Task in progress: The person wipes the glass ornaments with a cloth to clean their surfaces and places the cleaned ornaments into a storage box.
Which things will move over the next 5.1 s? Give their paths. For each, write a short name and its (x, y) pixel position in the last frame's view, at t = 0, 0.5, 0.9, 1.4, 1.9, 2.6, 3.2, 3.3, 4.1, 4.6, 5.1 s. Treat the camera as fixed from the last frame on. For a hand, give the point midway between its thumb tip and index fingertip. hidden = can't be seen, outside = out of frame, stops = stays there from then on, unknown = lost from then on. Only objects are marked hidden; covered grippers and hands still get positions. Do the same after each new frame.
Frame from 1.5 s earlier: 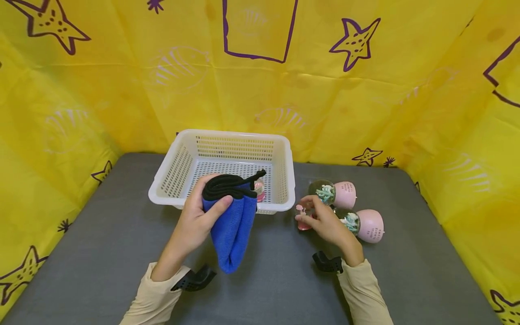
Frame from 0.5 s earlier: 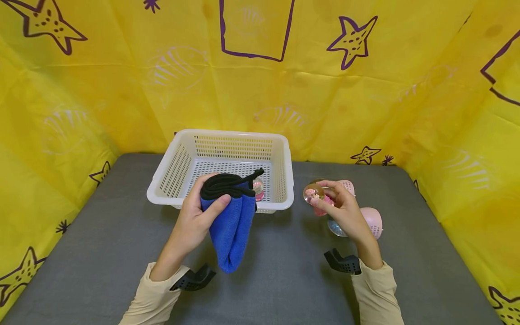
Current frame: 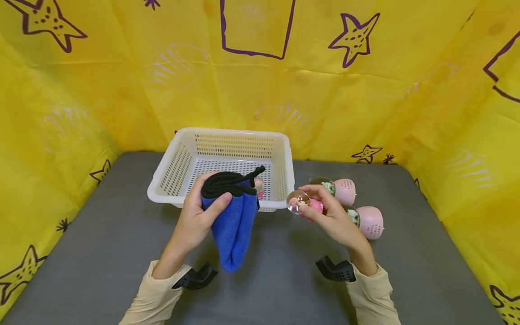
blue and black cloth: (233, 216) (239, 219) (257, 231) (255, 234) (252, 231) (252, 232) (258, 234) (255, 234) (258, 235) stops
small glass globe with bright pink base: (304, 204) (279, 220) (275, 219) (272, 217) (276, 218) (276, 221) (277, 222) (276, 223) (278, 224) (270, 215) (279, 223)
left hand: (223, 187) (232, 191) (258, 209) (260, 212) (253, 208) (249, 204) (254, 212) (249, 209) (251, 212) (262, 216) (255, 215)
right hand: (297, 201) (272, 218) (268, 221) (267, 222) (268, 222) (269, 225) (267, 225) (266, 226) (267, 229) (269, 222) (270, 224)

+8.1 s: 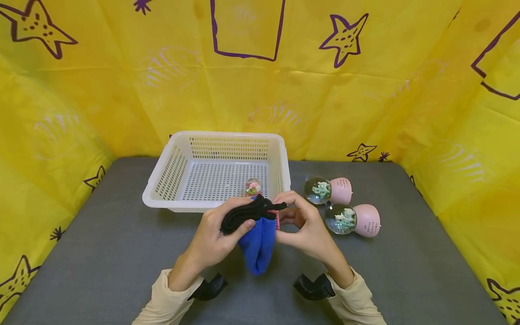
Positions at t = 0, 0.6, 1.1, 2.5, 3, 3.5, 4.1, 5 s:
small glass globe with bright pink base: (273, 220) (266, 215) (272, 221) (267, 214) (272, 224) (272, 221) (263, 213) (270, 218)
left hand: (250, 212) (259, 219) (249, 210) (256, 215) (250, 211) (252, 214) (255, 213) (249, 212)

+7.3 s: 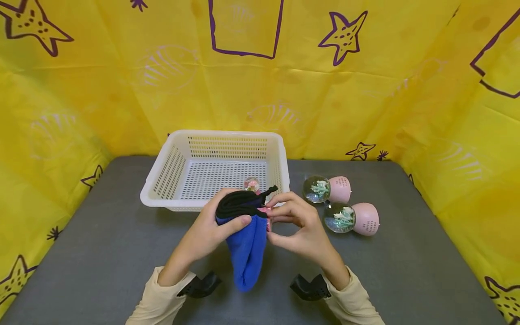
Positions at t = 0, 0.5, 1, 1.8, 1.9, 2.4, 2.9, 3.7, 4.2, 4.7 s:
small glass globe with bright pink base: (263, 216) (264, 215) (265, 213) (267, 213) (265, 211) (267, 212) (264, 212) (264, 223) (268, 228) (265, 210)
left hand: (245, 206) (240, 204) (246, 206) (241, 202) (244, 203) (240, 204) (247, 217) (248, 219) (244, 224) (246, 212)
right hand: (265, 226) (264, 218) (265, 215) (265, 222) (267, 221) (268, 220) (269, 213) stops

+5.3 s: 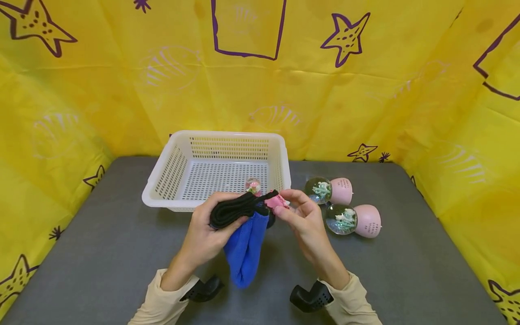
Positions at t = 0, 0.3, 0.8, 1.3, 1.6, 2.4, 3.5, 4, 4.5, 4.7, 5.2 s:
blue and black cloth: (243, 232) (246, 229) (247, 225) (233, 219) (245, 232) (242, 222) (245, 233) (248, 228) (247, 229) (247, 231) (248, 222)
small glass globe with bright pink base: (271, 207) (270, 202) (277, 204) (272, 205) (274, 218) (274, 212) (271, 225) (272, 218) (270, 217) (268, 218) (273, 216)
left hand: (242, 210) (245, 208) (243, 205) (227, 200) (245, 213) (240, 204) (247, 211) (251, 214) (250, 210) stops
right hand: (275, 204) (274, 200) (277, 200) (270, 205) (265, 218) (269, 214) (264, 228) (265, 217) (266, 218) (266, 224) (266, 216)

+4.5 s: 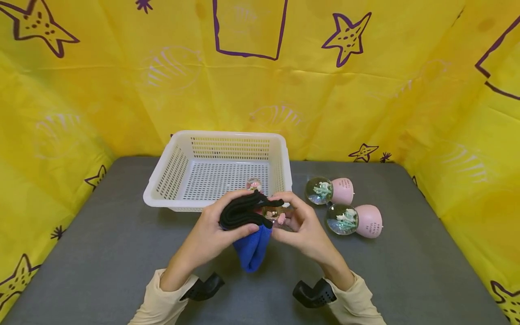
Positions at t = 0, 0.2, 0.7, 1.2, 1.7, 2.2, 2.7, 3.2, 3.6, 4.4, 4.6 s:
blue and black cloth: (249, 228) (248, 230) (249, 222) (246, 225) (245, 223) (241, 224) (244, 226) (240, 224) (243, 226) (239, 229) (236, 230)
left hand: (252, 210) (251, 210) (251, 210) (246, 204) (246, 206) (243, 205) (248, 210) (241, 210) (244, 208) (239, 205) (232, 201)
right hand: (268, 218) (268, 224) (267, 216) (265, 223) (263, 217) (260, 221) (261, 222) (256, 222) (262, 226) (264, 229) (266, 230)

